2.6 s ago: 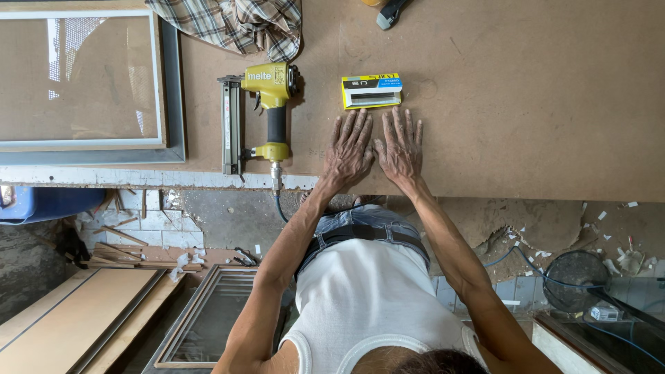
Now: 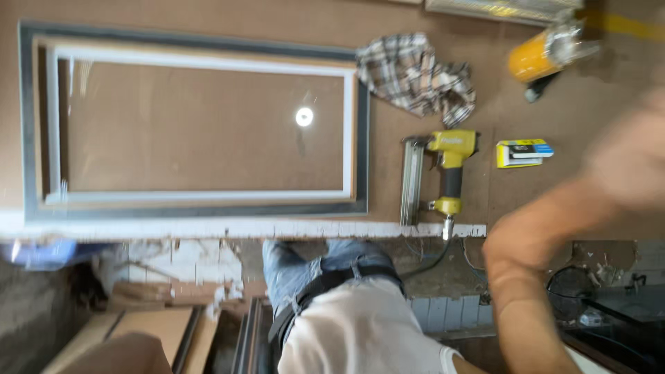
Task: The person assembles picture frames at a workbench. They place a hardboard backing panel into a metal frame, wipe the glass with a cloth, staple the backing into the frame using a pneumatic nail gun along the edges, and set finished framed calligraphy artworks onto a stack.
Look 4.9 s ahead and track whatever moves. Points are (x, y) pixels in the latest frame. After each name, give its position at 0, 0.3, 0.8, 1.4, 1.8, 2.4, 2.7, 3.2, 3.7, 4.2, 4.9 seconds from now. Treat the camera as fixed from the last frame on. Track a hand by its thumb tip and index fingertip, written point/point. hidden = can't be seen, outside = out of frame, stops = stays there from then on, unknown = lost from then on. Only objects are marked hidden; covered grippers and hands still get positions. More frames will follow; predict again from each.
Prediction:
plaid cloth: (418, 76) (418, 76) (404, 73) (328, 96) (227, 95) (213, 154) (343, 187) (213, 111) (80, 143) (327, 143) (422, 72)
white and gold glazed picture frame with gray back: (197, 127) (197, 127) (214, 143) (213, 144) (233, 141) (227, 136) (221, 135) (228, 132) (215, 128) (202, 136) (198, 121)
left hand: (155, 266)/(92, 250) (81, 163)/(47, 138) (60, 152)/(47, 132) (49, 105)/(50, 93) (60, 112)/(61, 96) (55, 117)/(57, 105) (55, 123)/(57, 110) (58, 111)/(63, 98) (65, 103)/(63, 86) (52, 112)/(54, 96) outside
right hand: (612, 112)/outside (432, 144)/(463, 119) (413, 73)/(421, 64) (317, 135)/(335, 97) (240, 144)/(239, 94) (188, 191)/(216, 162) (311, 203)/(353, 193) (235, 157)/(226, 105) (87, 189)/(91, 142) (316, 176)/(342, 151) (228, 30)/(232, 1)

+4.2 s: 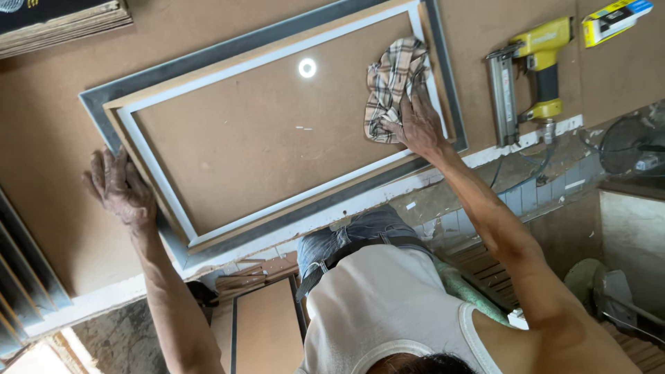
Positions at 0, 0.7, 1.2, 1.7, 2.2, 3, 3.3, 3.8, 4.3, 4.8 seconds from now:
plaid cloth: (395, 88) outside outside outside outside outside outside outside outside hidden
white and gold glazed picture frame with gray back: (279, 130) (279, 117) (279, 117) (279, 117) (279, 117) (279, 117) (279, 117) (285, 113) (285, 115) (280, 134)
black calligraphy panel with hardboard back: (47, 10) (47, 10) (47, 10) outside outside (255, 147) (277, 117) (291, 105) (291, 107) (276, 132)
left hand: (126, 160)/(119, 144) (19, 98)/outside outside outside outside (153, 275)/(156, 243) (153, 249)/(138, 230) (177, 207)/(165, 199) (212, 206)/(160, 198) (221, 239)/(156, 217)
right hand: (383, 126)/(402, 90) (257, 0)/outside outside outside outside (429, 112)/(426, 87) (444, 94)/(439, 66) (438, 83)/(437, 53) (435, 82)/(439, 49) (444, 145)/(447, 104)

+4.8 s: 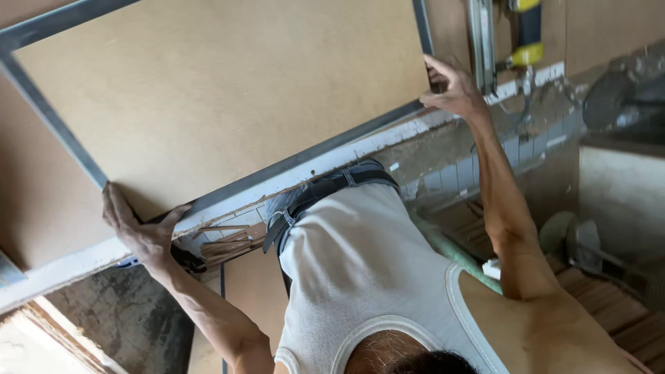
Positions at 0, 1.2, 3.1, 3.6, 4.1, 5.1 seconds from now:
white and gold glazed picture frame with gray back: (234, 88) (237, 81) (251, 87) stops
black calligraphy panel with hardboard back: (234, 88) (239, 81) (251, 87) stops
yellow pneumatic nail gun: (509, 29) (509, 29) (482, 87) (472, 96) (473, 55) outside
left hand: (188, 207)/(113, 186) (81, 71)/(40, 42) unknown
right hand: (418, 98)/(421, 52) (420, 106)/(427, 58) (486, 123)/(481, 88) (481, 130)/(483, 104) (480, 96)/(478, 64) (472, 27)/outside

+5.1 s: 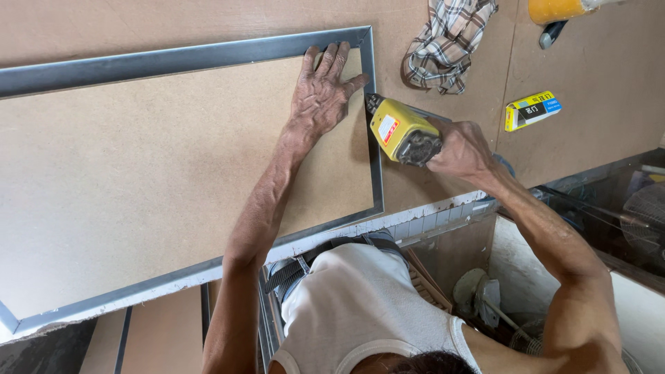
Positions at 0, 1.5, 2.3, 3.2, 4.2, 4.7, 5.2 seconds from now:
yellow pneumatic nail gun: (407, 129) (309, 112) (215, 105) (66, 108) outside (49, 196) (37, 206)
left hand: (340, 86)/(363, 71) (110, 96)/(90, 88) (93, 125)/(33, 80) (99, 124)/(20, 63) (69, 169)/(16, 140) (84, 227)/(44, 210) (82, 219)/(54, 199)
right hand: (421, 150)/(423, 126) (305, 132)/(301, 107) (218, 136)/(211, 108) (77, 146)/(70, 112) (9, 155)/(3, 126) (72, 231)/(68, 205) (60, 240)/(53, 217)

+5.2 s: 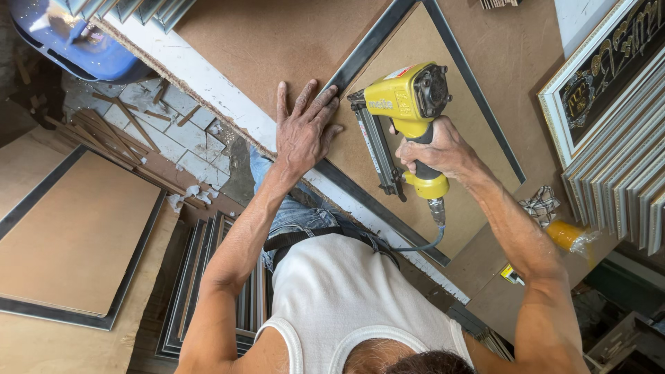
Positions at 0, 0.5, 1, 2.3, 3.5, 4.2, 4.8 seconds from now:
yellow pneumatic nail gun: (405, 125) (420, 187) (402, 223) (433, 274) (461, 302) (467, 303) (492, 274)
left hand: (344, 129)/(337, 101) (340, 161)/(346, 118) (326, 159)/(348, 130) (370, 212)/(406, 202) (405, 243)/(436, 232) (401, 239)/(431, 229) (396, 146)/(394, 99)
right hand: (403, 152)/(395, 133) (407, 204)/(401, 181) (383, 232)/(381, 210) (405, 286)/(405, 266) (440, 310)/(441, 293) (444, 310)/(443, 294) (480, 268)/(488, 264)

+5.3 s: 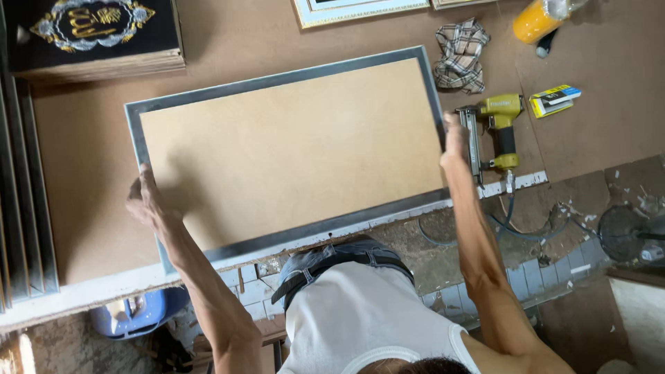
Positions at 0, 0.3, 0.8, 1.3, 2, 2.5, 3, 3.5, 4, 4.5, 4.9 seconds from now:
white and gold glazed picture frame with gray back: (294, 154) (337, 181) (307, 81) outside outside outside (342, 11) (342, 11) (342, 11) (342, 11) hidden
black calligraphy panel with hardboard back: (294, 154) (336, 175) (309, 78) outside outside outside outside hidden hidden hidden hidden
glazed picture frame with gray back: hidden hidden hidden hidden hidden hidden hidden outside outside (24, 139) (278, 141)
left hand: (136, 164)/(150, 187) (164, 221)/(188, 210) (240, 140)/(237, 132) outside outside outside (96, 248)/(86, 248) outside unknown
right hand: (452, 109)/(445, 112) (584, 138)/(571, 127) (439, 179)/(439, 180) (379, 19)/(382, 17) outside (364, 24)/(356, 41) (233, 120)/(234, 125) outside outside (167, 150)/(143, 120) (355, 192)/(360, 171)

